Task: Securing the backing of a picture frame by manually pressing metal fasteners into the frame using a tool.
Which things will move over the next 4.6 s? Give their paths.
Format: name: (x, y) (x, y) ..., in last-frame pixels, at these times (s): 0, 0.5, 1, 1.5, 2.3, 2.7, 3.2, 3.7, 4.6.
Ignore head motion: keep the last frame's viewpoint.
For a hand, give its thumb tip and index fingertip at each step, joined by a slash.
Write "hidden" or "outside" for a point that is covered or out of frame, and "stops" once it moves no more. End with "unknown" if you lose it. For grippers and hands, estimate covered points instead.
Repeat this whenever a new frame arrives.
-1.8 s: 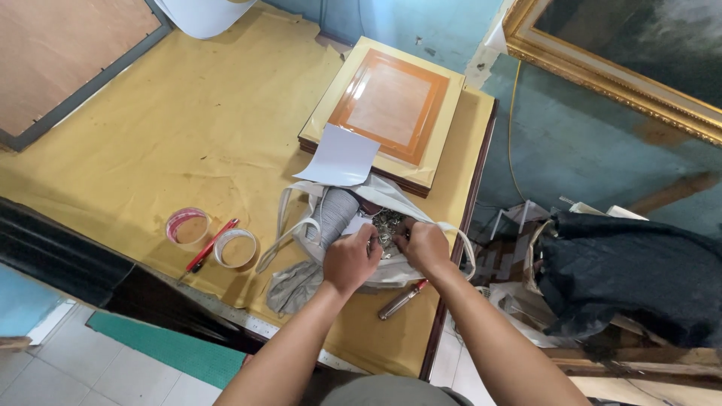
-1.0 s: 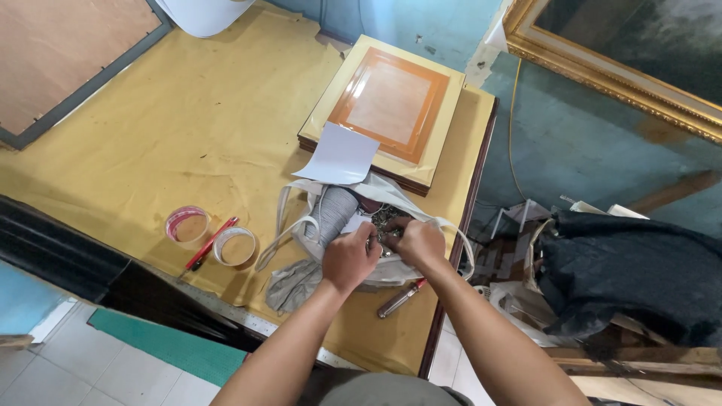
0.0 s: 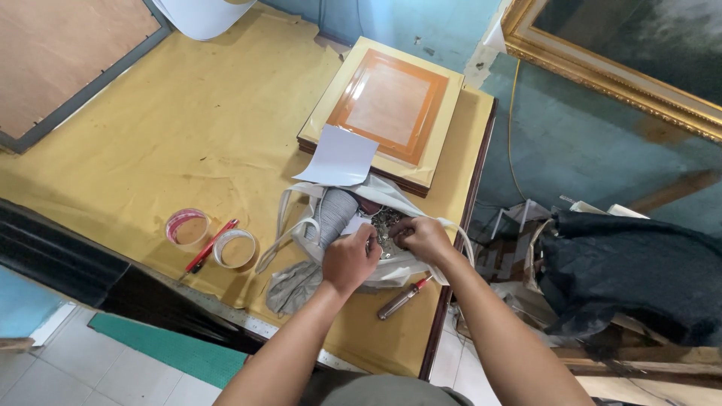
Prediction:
left hand: (372, 243)/(372, 240) (372, 243)/(372, 240) (371, 243)/(372, 239) (371, 244)/(372, 240) (372, 243)/(373, 239) (372, 243)/(373, 239) (371, 243)/(372, 239) (373, 245)/(373, 242) (325, 300)/(337, 286)
right hand: (396, 242)/(388, 236) (402, 237)/(396, 234) (396, 232)/(405, 231) (400, 229)/(402, 224) (397, 225)/(393, 217) (395, 222)/(394, 216) (389, 226)/(394, 224) (410, 224)/(415, 228) (353, 290)/(354, 285)

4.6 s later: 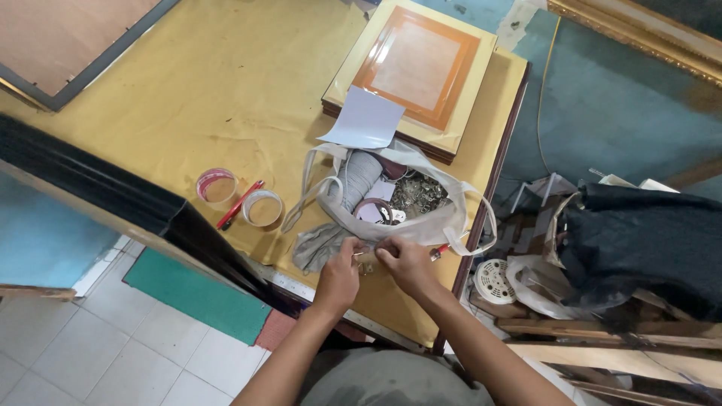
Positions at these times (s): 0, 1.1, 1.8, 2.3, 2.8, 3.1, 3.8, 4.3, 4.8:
red-collared screwdriver with clear handle: (435, 253) (435, 253) (435, 253) (435, 253) (433, 266) (421, 297) (348, 283) (286, 340) (271, 290)
small metal frame hanger: (359, 254) (364, 270) (402, 305) (418, 307) (388, 303) (367, 307) (299, 310) (236, 318) (186, 339)
left hand: (350, 259)/(362, 246) (361, 279)/(361, 268) (407, 315)/(403, 304) (425, 318)/(417, 304) (395, 305)/(386, 297) (372, 305)/(365, 301) (302, 305)/(295, 306) (240, 320)/(236, 318) (191, 343)/(182, 342)
right hand: (376, 251)/(377, 247) (379, 275)/(379, 262) (411, 313)/(411, 299) (428, 309)/(419, 295) (429, 283)/(422, 275) (417, 309)/(418, 305) (331, 329)/(327, 311) (242, 382)/(249, 374) (183, 320)/(227, 294)

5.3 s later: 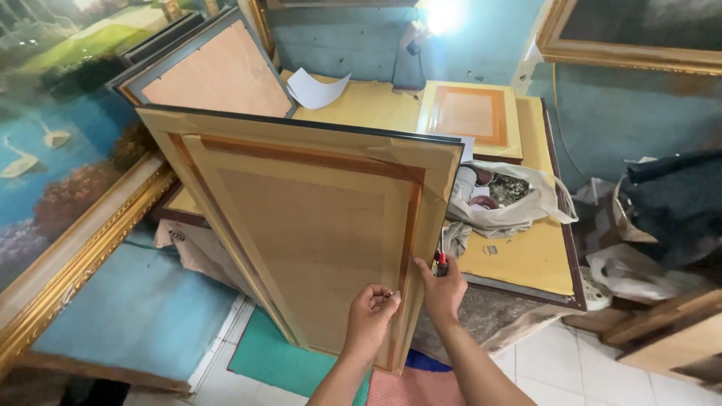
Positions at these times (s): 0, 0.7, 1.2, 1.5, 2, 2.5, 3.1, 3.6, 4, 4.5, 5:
red-collared screwdriver with clear handle: (442, 262) (442, 295) (421, 308) (422, 314) (418, 316) (415, 319) (415, 322) stops
small metal frame hanger: (391, 294) (405, 273) (415, 267) (417, 267) (417, 271) (415, 277) stops
left hand: (397, 296)/(391, 296) (406, 278)/(408, 273) (413, 272)/(415, 269) (417, 270)/(418, 269) (416, 271)/(416, 269) (414, 278)/(415, 275) stops
right hand: (417, 259)/(435, 266) (425, 289)/(440, 288) (415, 319)/(425, 314) (416, 327)/(425, 319) (413, 328)/(423, 319) (409, 331)/(419, 322) stops

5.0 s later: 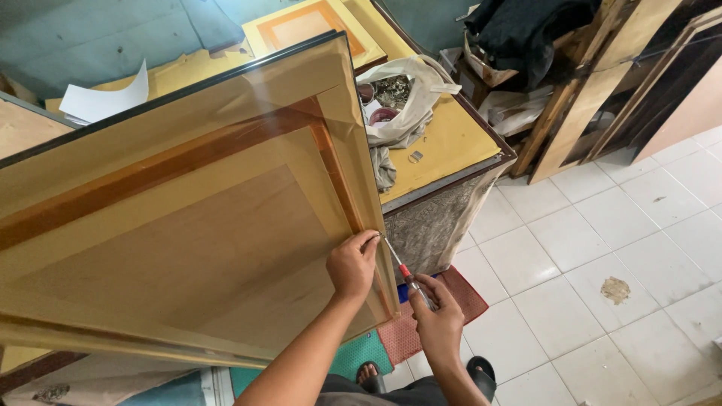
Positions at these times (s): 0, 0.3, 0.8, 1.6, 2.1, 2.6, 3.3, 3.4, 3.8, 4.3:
right hand: (412, 288)/(414, 276) (412, 294)/(413, 277) (408, 304)/(411, 278) (407, 306)/(405, 277) (412, 285)/(405, 293) (420, 305)/(422, 280) (421, 282)/(429, 274) (421, 300)/(429, 281) (415, 289)/(416, 271) (416, 298)/(416, 276)

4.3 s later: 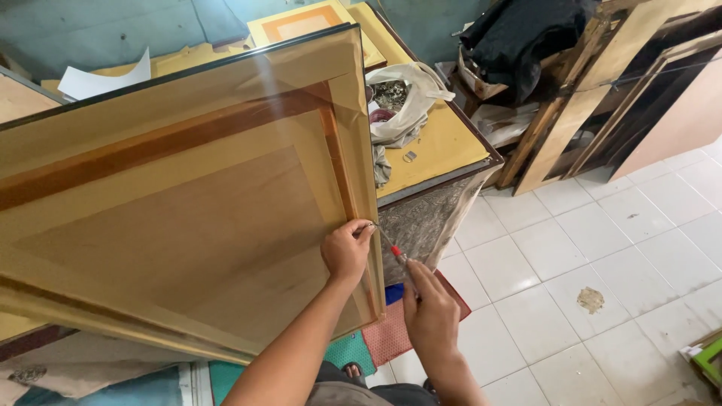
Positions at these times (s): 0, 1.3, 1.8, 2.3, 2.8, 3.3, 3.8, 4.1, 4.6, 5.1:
right hand: (408, 283)/(408, 263) (419, 279)/(416, 266) (413, 280)/(411, 266) (407, 294)/(403, 270) (414, 289)/(406, 264) (408, 287)/(409, 265) (427, 271)/(415, 285) (410, 294)/(406, 271) (420, 298)/(413, 266) (422, 274)/(413, 274)

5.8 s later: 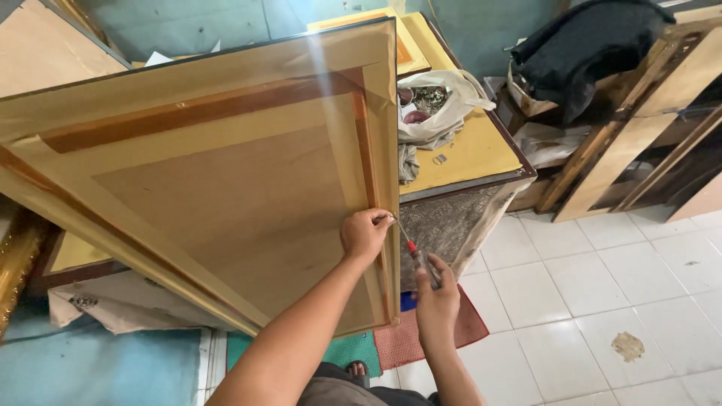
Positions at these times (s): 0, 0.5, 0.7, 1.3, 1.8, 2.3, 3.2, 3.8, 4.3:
red-collared screwdriver with clear handle: (415, 254) (420, 253) (415, 253) (412, 254) (418, 248) (410, 247) (407, 245) (409, 244) (395, 249)
right hand: (422, 273)/(428, 258) (434, 289)/(424, 252) (420, 272)/(426, 251) (410, 276)/(419, 253) (436, 286)/(424, 246) (416, 247)/(403, 248) (399, 265)/(408, 245) (422, 250)/(424, 257) (397, 278)/(389, 248)

